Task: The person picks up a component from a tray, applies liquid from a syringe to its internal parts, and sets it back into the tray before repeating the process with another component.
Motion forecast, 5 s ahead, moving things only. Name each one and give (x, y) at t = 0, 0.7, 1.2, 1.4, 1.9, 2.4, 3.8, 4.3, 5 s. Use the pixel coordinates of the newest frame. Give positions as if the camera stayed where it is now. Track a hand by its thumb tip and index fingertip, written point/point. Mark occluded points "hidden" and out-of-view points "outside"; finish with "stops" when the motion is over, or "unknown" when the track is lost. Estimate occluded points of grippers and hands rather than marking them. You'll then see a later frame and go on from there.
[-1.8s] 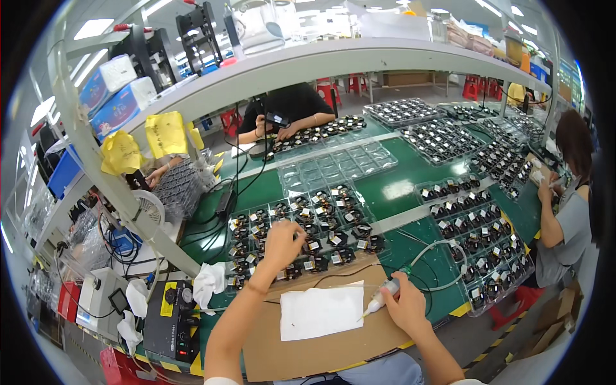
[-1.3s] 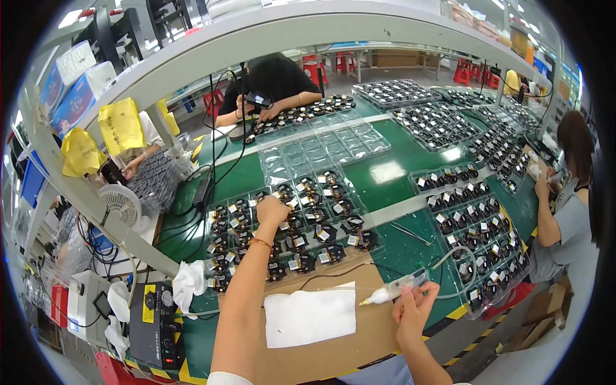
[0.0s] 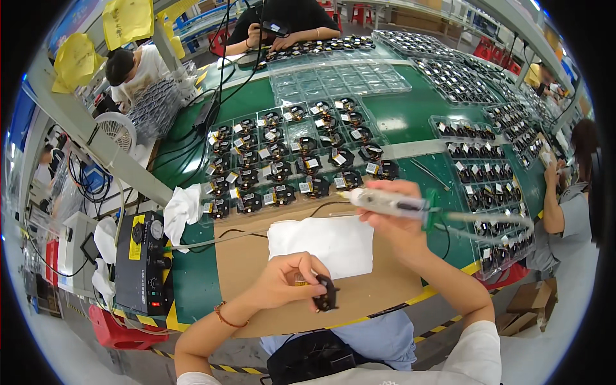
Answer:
glue syringe with green cap: (390, 203) (356, 260) (377, 231) (377, 238) (382, 246) (376, 251) (358, 312) stops
round black component with battery: (321, 292) (325, 273) (329, 299) (328, 308) (332, 312) (329, 304) (332, 298) stops
left hand: (321, 295)/(310, 288) (323, 272)/(312, 271) (324, 314)/(342, 281) (322, 327)/(344, 291) (322, 322)/(336, 287) (329, 317)/(321, 283) (330, 310)/(328, 276) stops
right hand: (373, 215)/(386, 187) (340, 277)/(344, 255) (375, 252)/(362, 211) (364, 260)/(358, 220) (358, 264)/(363, 234) (362, 290)/(374, 235) (342, 326)/(350, 310) stops

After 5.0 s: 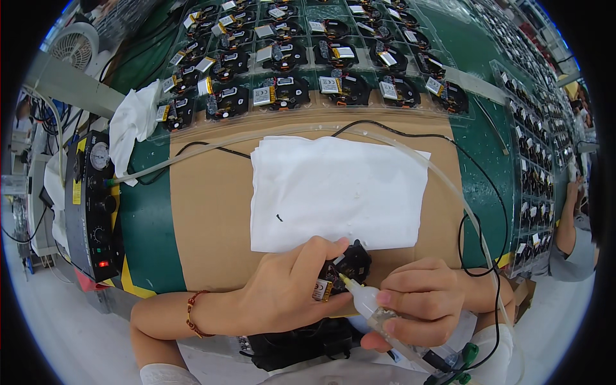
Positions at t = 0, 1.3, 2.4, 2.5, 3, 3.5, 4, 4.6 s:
glue syringe with green cap: (398, 328) (403, 324) (417, 313) (418, 314) (427, 305) (432, 300) (434, 296) (440, 296)
right hand: (360, 335)/(388, 328) (363, 331)/(390, 321) (370, 326)/(399, 294) (371, 327)/(400, 294) (374, 325)/(404, 284) (377, 322)/(412, 279) (380, 318)/(419, 272) (383, 316)/(424, 270)

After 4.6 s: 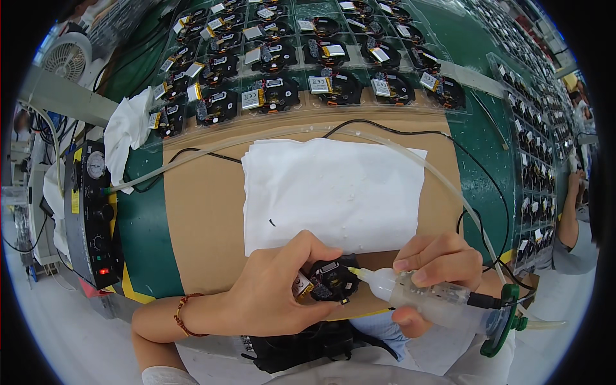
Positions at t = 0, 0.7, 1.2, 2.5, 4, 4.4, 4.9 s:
round black component with battery: (330, 279) (328, 281) (325, 282) (326, 282) (325, 284) (327, 268) (316, 252)
left hand: (338, 306)/(332, 252) (332, 305)/(332, 258) (332, 304)/(335, 256) (335, 305)/(340, 259) (327, 306)/(337, 262) (334, 293)/(327, 244) (326, 272)/(313, 231)
right hand: (376, 320)/(415, 273) (374, 319)/(412, 273) (369, 331)/(411, 276) (365, 331)/(401, 277) (370, 331)/(406, 278) (399, 344)/(439, 288) (398, 337)/(439, 279)

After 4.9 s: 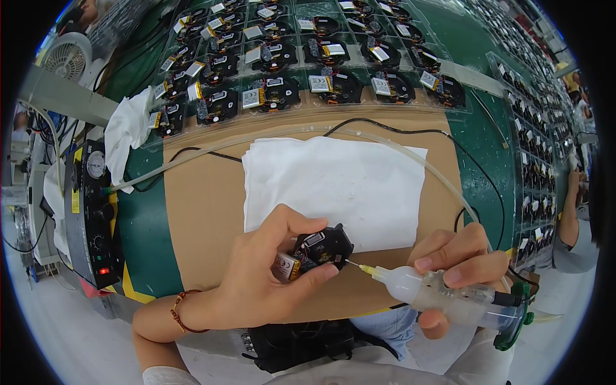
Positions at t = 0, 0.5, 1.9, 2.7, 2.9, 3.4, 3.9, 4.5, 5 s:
glue syringe with green cap: (448, 296) (417, 313) (409, 314) (412, 311) (412, 311) (413, 311) (415, 313) (414, 311) (423, 304)
left hand: (330, 271)/(317, 229) (321, 254)/(317, 230) stops
right hand: (402, 336)/(444, 278) (372, 329)/(401, 297) (363, 324)/(390, 295) (365, 323)/(394, 290) (363, 323)/(392, 291) (365, 321)/(394, 289) (368, 324)/(396, 294) (366, 324)/(393, 292) (375, 326)/(405, 288)

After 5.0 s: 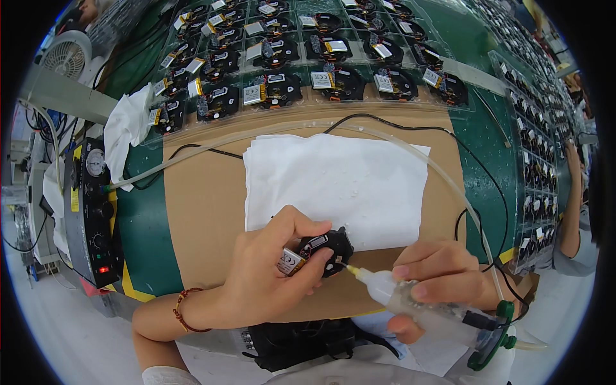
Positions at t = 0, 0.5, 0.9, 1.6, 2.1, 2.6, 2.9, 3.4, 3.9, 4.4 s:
glue syringe with green cap: (428, 306) (415, 298) (421, 300) (417, 297) (416, 299) (416, 299) (445, 307) (440, 264) (426, 256) (418, 254)
round black component with battery: (323, 252) (323, 253) (326, 253) (324, 253) (322, 253) (323, 252) (335, 253) (290, 84) (295, 1) (313, 8)
right hand: (378, 327)/(410, 289) (370, 312)/(406, 278) (375, 312)/(411, 278) (371, 312)/(406, 277) (372, 312)/(405, 278) (372, 309)/(406, 279) (390, 314)/(434, 285) (380, 264)/(422, 230) (373, 262)/(415, 229) (364, 258)/(403, 225)

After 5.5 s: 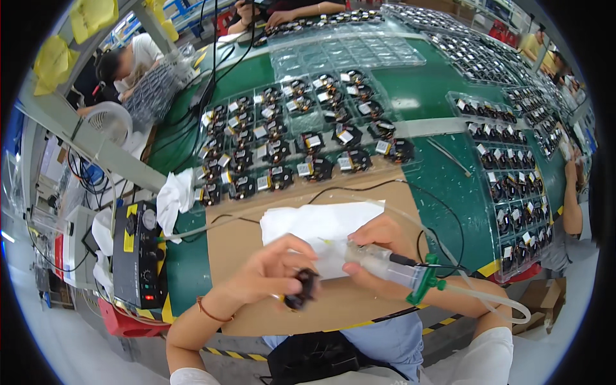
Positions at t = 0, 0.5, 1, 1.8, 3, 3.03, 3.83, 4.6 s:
glue syringe with green cap: (383, 267) (397, 286) (370, 309) (360, 330) (358, 331) stops
round black component with battery: (301, 288) (328, 298) stops
left hand: (299, 286)/(312, 262) (324, 317)/(327, 279) (328, 313)/(324, 279) (329, 312)/(326, 278) (330, 313)/(325, 277) (330, 313)/(325, 278) (337, 316)/(320, 278) (335, 316)/(321, 278)
right hand: (348, 268)/(360, 240) (366, 307)/(387, 263) (343, 322)/(350, 293) (339, 336)/(349, 327) stops

